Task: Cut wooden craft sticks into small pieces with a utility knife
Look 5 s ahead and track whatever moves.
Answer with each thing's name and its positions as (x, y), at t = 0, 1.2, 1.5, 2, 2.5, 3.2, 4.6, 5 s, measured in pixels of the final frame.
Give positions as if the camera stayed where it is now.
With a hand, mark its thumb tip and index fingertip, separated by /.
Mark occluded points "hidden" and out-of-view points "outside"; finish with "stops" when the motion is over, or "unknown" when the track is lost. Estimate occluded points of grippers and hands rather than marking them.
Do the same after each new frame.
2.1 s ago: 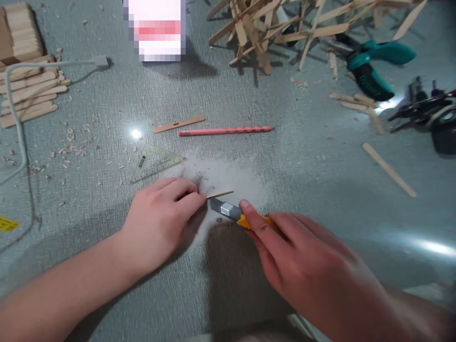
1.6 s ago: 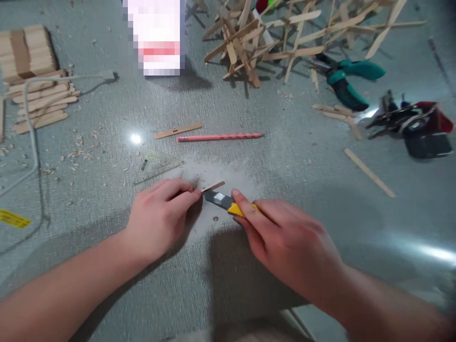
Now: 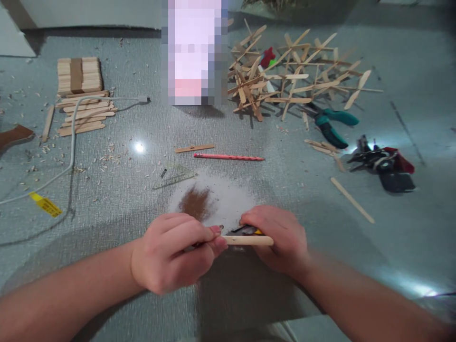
yellow and black utility knife: (257, 231) (259, 229) (252, 226) (249, 224) (246, 229) (253, 220) (244, 229) (245, 229)
wooden craft stick: (237, 240) (239, 238) (233, 233) (232, 235) (219, 234) (160, 189) (213, 201) (214, 201)
left hand: (218, 242)/(206, 258) (218, 239)/(213, 249) (214, 238)/(212, 244) (214, 244)/(213, 249) (227, 247)/(222, 228) (178, 209)/(185, 216) (211, 198)/(200, 197) (212, 202)/(202, 201)
right hand: (249, 226)/(242, 232) (246, 225)/(242, 231) (245, 228)/(243, 232) (246, 233)/(241, 230) (231, 228)/(236, 231) (239, 225)/(247, 230) (242, 236)/(227, 209) (243, 235)/(229, 209)

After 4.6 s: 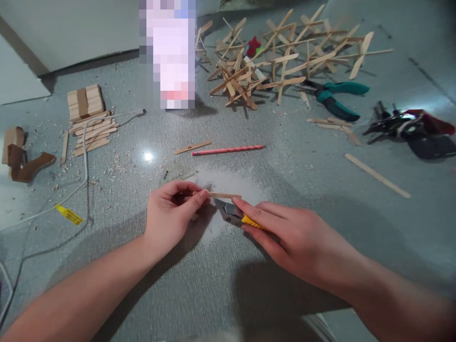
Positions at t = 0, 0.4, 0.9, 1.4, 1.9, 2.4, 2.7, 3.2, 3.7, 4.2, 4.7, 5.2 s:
yellow and black utility knife: (249, 219) (250, 219) (253, 222) (261, 226) (263, 224) (259, 224) (256, 218) (256, 218) (260, 218) (260, 220) (259, 221) (246, 223)
wooden craft stick: (213, 195) (214, 195) (212, 202) (229, 211) (249, 235) (252, 236) (247, 225) (247, 225) (250, 227) (250, 227) (228, 218) (219, 222)
left hand: (210, 192)/(201, 193) (211, 196)/(203, 197) (213, 207)/(204, 221) (218, 234)/(214, 243) (236, 246)/(224, 236) (235, 241)/(223, 241) (240, 235)/(218, 232) (231, 228)/(208, 231) (229, 229)/(209, 231) (228, 228)/(209, 230) (233, 232)/(223, 218) (217, 228)/(215, 229)
right hand: (247, 227)/(229, 202) (248, 225)/(231, 201) (255, 224)/(238, 200) (261, 222)/(243, 205) (260, 226)/(257, 224) (255, 223)/(248, 220) (254, 216)/(247, 218) (253, 217)/(245, 218) (253, 218)/(243, 219) (250, 216)/(243, 219) (242, 218)/(240, 216) (236, 226)/(234, 226)

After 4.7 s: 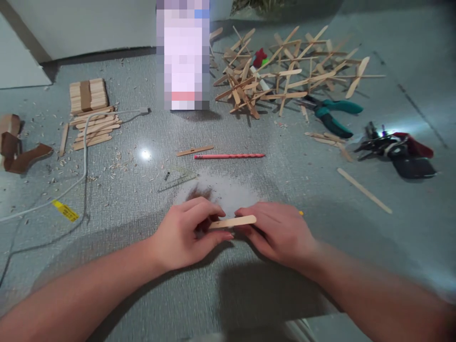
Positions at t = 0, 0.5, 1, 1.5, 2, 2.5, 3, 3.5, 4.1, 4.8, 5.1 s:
yellow and black utility knife: (256, 227) (244, 229) (260, 215) (279, 203) (270, 194) (266, 193) (261, 184) (266, 175) (259, 183) (255, 183) (263, 178)
wooden craft stick: (228, 223) (220, 226) (167, 182) (192, 183) (197, 181) (197, 183) (193, 180) (198, 180) (198, 172) (208, 181) (209, 180)
left hand: (233, 237)/(223, 222) (218, 232)/(216, 233) (175, 198)/(179, 197) (193, 193)/(198, 190) (201, 193)/(203, 186) (203, 195)/(205, 187) (193, 188)/(203, 184) (200, 186)/(203, 182) (201, 181)/(197, 177) (212, 187)/(207, 183) (203, 189)/(208, 179)
right hand: (241, 223)/(238, 221) (234, 231)/(232, 230) (248, 220)/(249, 221) (267, 205)/(266, 208) (257, 198)/(259, 194) (253, 200)/(261, 185) (253, 190)/(258, 181) (259, 184)/(256, 170) (253, 194)/(252, 180) (251, 195)/(248, 182) (254, 189)/(253, 173)

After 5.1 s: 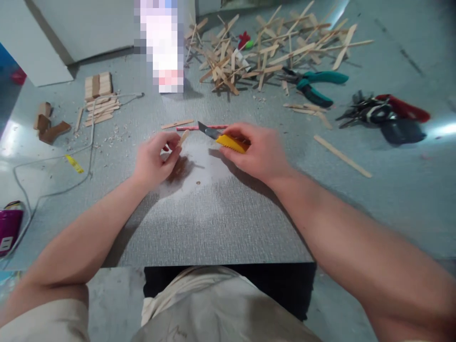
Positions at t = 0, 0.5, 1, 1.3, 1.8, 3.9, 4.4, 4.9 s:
yellow and black utility knife: (227, 141) (232, 134) (238, 137) (248, 132) (247, 148) (223, 174) (221, 170) (221, 167)
wooden craft stick: (180, 143) (191, 152) (189, 157) (194, 159) (196, 167) (201, 157) (203, 156) (202, 153)
left hand: (176, 151)/(179, 141) (190, 164)/(195, 154) (193, 171)/(191, 158) (193, 170)/(195, 156) (189, 165)/(190, 167) (197, 164)/(198, 169) stops
right hand: (220, 150)/(220, 137) (224, 142)/(225, 130) (230, 144)/(231, 131) (244, 139)/(248, 123) (242, 152)/(243, 132) (233, 193)/(219, 162) (229, 189)/(217, 157) (233, 183)/(216, 153)

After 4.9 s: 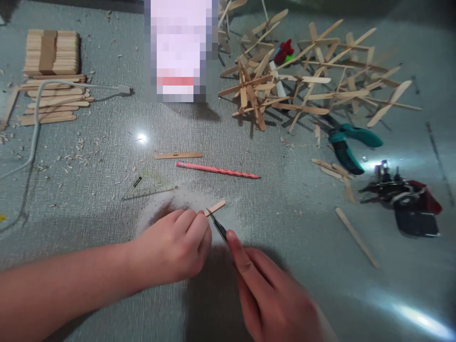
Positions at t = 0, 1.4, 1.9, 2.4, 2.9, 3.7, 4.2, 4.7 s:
yellow and black utility knife: (234, 249) (236, 255) (236, 250) (235, 254) (234, 255) (234, 262) (237, 260) (233, 250)
left hand: (204, 232)/(199, 241) (207, 229)/(199, 243) (212, 225)/(201, 243) (207, 231)/(200, 238) (205, 232)/(207, 222) (204, 237)/(200, 244) (206, 234)/(202, 244) (208, 228)/(199, 244)
right hand: (246, 273)/(234, 234) (242, 282)/(237, 241) (248, 278)/(236, 235) (241, 277)/(235, 240) (237, 279)/(235, 237) (241, 286)/(234, 253) (243, 285)/(232, 250) (244, 277)/(232, 240)

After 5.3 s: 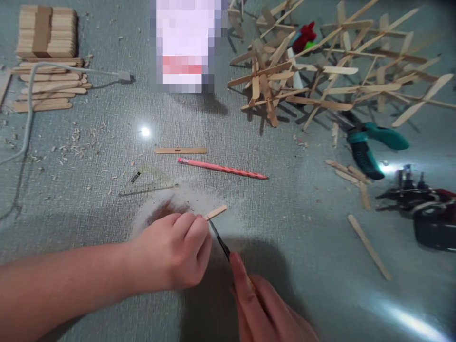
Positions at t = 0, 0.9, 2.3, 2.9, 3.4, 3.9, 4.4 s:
right hand: (242, 292)/(235, 260) (241, 287)/(231, 245) (245, 291)/(230, 254) (241, 286)/(234, 249) (242, 284)/(246, 248) (244, 286)/(242, 250) (242, 285)/(242, 249)

